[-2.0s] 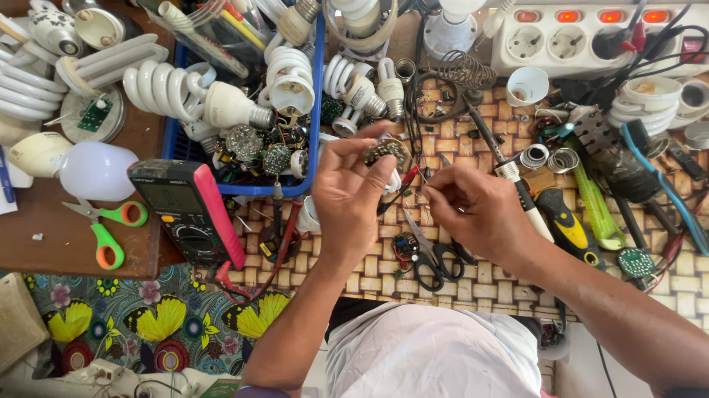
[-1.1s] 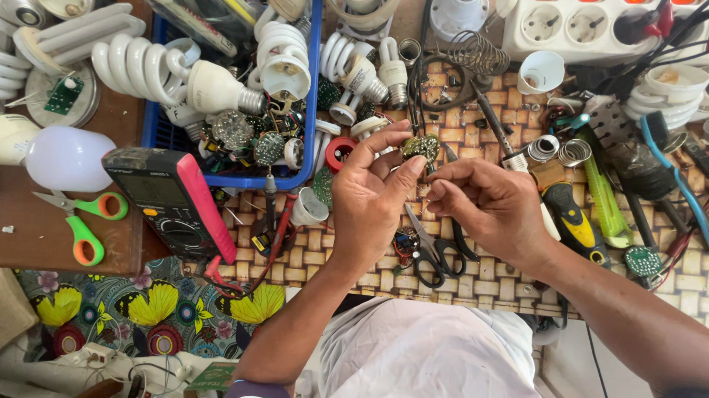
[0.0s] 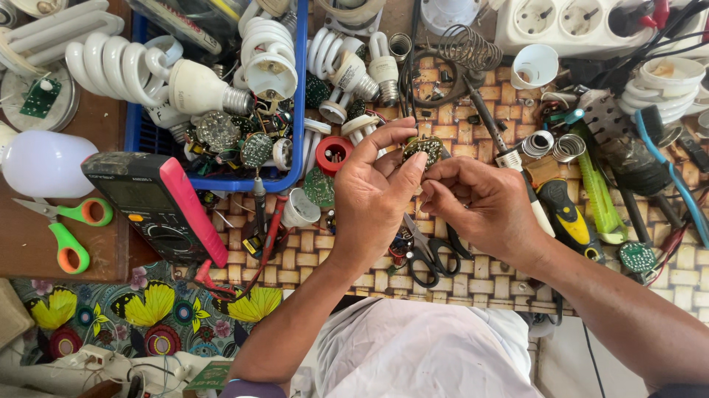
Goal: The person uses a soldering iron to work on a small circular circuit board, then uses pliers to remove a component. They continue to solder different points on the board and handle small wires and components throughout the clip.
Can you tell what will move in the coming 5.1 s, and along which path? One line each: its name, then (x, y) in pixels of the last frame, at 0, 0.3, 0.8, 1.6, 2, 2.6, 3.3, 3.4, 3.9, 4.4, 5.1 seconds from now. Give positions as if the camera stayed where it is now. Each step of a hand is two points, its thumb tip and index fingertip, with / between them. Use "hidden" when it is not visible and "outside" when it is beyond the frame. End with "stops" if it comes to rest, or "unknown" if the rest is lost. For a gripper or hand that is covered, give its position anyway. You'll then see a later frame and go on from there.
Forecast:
small round circuit board: (422, 150) (422, 152) (422, 149) (412, 148) (406, 151) stops
soldering iron with white and black handle: (510, 161) (510, 161) (508, 157) (523, 167) (539, 162) (529, 170) stops
left hand: (421, 155)/(411, 132) (421, 153)/(412, 131) (422, 151)/(418, 137) (415, 145)/(414, 136) (404, 151)/(408, 138) (406, 155)/(408, 145) (407, 156)/(409, 146) (407, 157)/(409, 145) (408, 158)/(411, 146) stops
right hand: (430, 186)/(426, 183) (428, 187)/(423, 183) (502, 159)/(524, 152) (521, 185)/(536, 155) (529, 180)/(548, 145) (514, 183)/(535, 154) (512, 180)/(529, 155) (510, 178)/(531, 156) (508, 184)/(528, 152) (514, 184)/(535, 153) (514, 186)/(537, 155)

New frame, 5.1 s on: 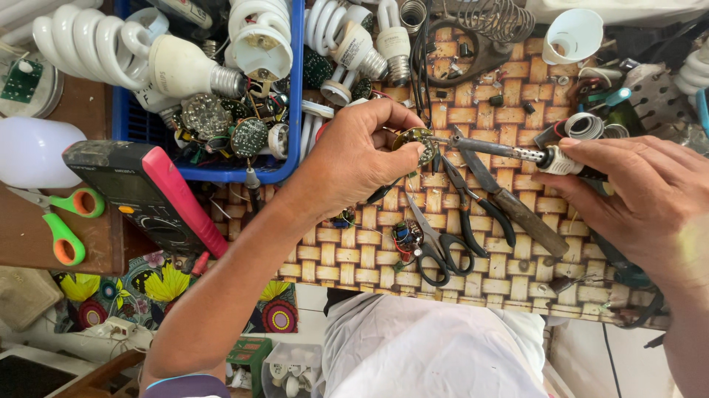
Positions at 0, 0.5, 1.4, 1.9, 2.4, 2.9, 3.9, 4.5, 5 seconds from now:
small round circuit board: (415, 145) (415, 144) (417, 143) (418, 144) (417, 146) (416, 146) (444, 151) (446, 149) (455, 154)
soldering iron with white and black handle: (558, 161) (562, 162) (561, 160) (561, 158) (560, 159) (561, 159) (482, 171) (497, 176) (501, 169)
left hand: (421, 151)/(421, 136) (422, 150)/(424, 134) (423, 149)/(424, 131) (423, 150)/(423, 134) (422, 152)/(425, 134) (423, 151)/(423, 133) (453, 157)/(447, 134) (449, 154)/(444, 126) (453, 162)/(455, 133)
right hand: (539, 182)/(569, 147) (540, 186)/(572, 149) (545, 175)/(572, 149) (545, 170)/(574, 150) (549, 172)/(573, 151) (553, 175)/(573, 150) (448, 192)/(457, 178) (464, 190)/(470, 183) (467, 183)/(474, 174)

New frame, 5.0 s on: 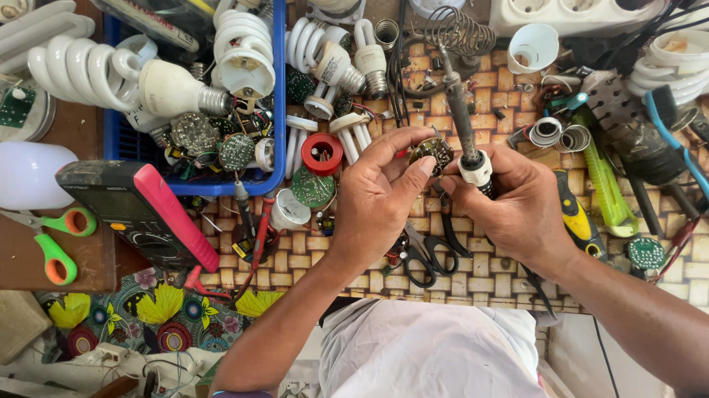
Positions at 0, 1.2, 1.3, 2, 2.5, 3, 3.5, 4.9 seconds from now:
small round circuit board: (431, 155) (421, 160) (420, 159) (385, 151) (384, 149) (382, 150) (383, 146) (389, 149)
soldering iron with white and black handle: (475, 168) (466, 174) (467, 174) (530, 163) (520, 164) stops
left hand: (429, 163)/(429, 135) (431, 159)/(439, 138) (430, 159)/(437, 140) (393, 154)/(399, 134) (394, 153)/(399, 131) (393, 155)/(398, 134) (394, 149)/(396, 128) (397, 155)/(395, 131)
right hand: (445, 182)/(451, 174) (443, 191)/(445, 186) (441, 190)/(441, 182) (513, 171)/(525, 139) (505, 171)/(518, 145) (501, 171)/(513, 144) (502, 167)/(514, 142) (501, 171)/(522, 142)

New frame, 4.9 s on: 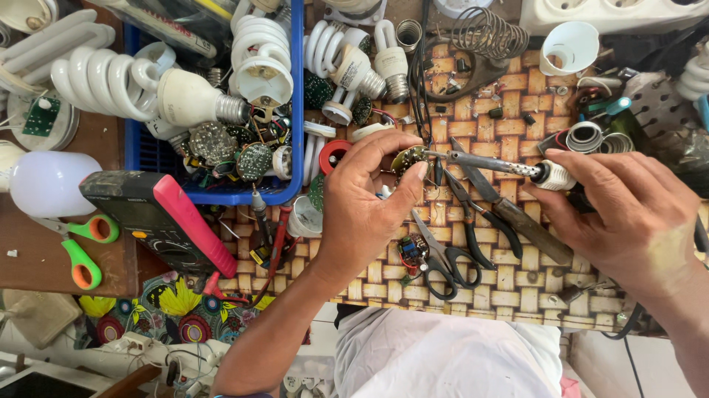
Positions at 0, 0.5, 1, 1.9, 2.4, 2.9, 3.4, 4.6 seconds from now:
small round circuit board: (410, 161) (423, 170) (415, 162) (422, 161) (416, 161) (408, 165) (405, 166) (401, 164)
soldering iron with white and black handle: (553, 176) (573, 169) (558, 178) (556, 177) (555, 179) (555, 176) (551, 180) (547, 179)
left hand: (419, 168)/(416, 142) (429, 181)/(425, 152) (417, 179)/(412, 140) (425, 180)/(419, 140) (420, 177)/(416, 139) (412, 175)/(413, 141) (410, 177)/(407, 146) (406, 174)/(401, 145)
right hand: (530, 183)/(554, 153) (553, 182)/(571, 144) (540, 191)/(556, 157) (538, 188)/(551, 156) (540, 194)/(559, 157) (567, 184)/(566, 151) (548, 195)/(562, 168) (544, 195)/(557, 170)

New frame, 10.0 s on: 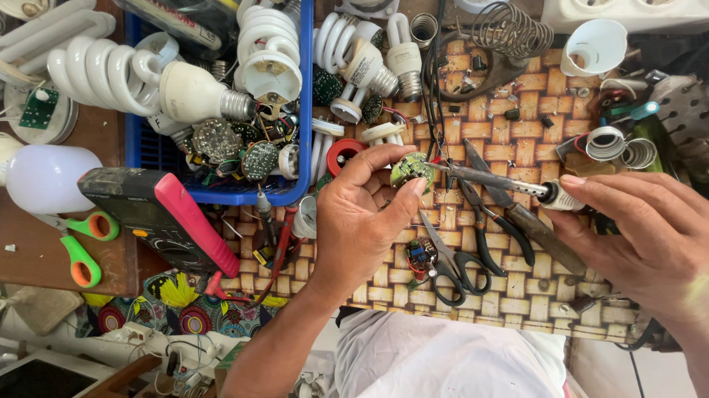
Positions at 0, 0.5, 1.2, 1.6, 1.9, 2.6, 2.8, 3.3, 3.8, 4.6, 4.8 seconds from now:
small round circuit board: (411, 174) (414, 177) (416, 184) (434, 180) (477, 176) (554, 162) (535, 153) (503, 137) (510, 150) (522, 157) (520, 158)
soldering iron with white and black handle: (559, 196) (566, 194) (564, 164) (521, 161) (546, 174) stops
lime green utility knife: hidden hidden hidden outside outside outside outside (625, 122) (587, 137) (569, 147) (567, 145)
left hand: (418, 186)/(409, 153) (421, 192)/(410, 158) (420, 198)/(417, 162) (440, 194)/(436, 161) (486, 191)/(482, 154) (564, 180)/(570, 140) (544, 169)/(551, 131) (513, 152)/(515, 117) (528, 171)/(528, 130) (516, 179)/(540, 122) (513, 182)/(539, 131)
right hand: (550, 207)/(571, 182) (558, 204)/(580, 182) (564, 181)/(577, 145) (536, 199)/(518, 156) (602, 194)/(576, 168) (686, 178)/(685, 171) outside (635, 176)/(637, 113) (605, 170)/(597, 133) (575, 178)/(559, 157) (572, 175)/(556, 155)

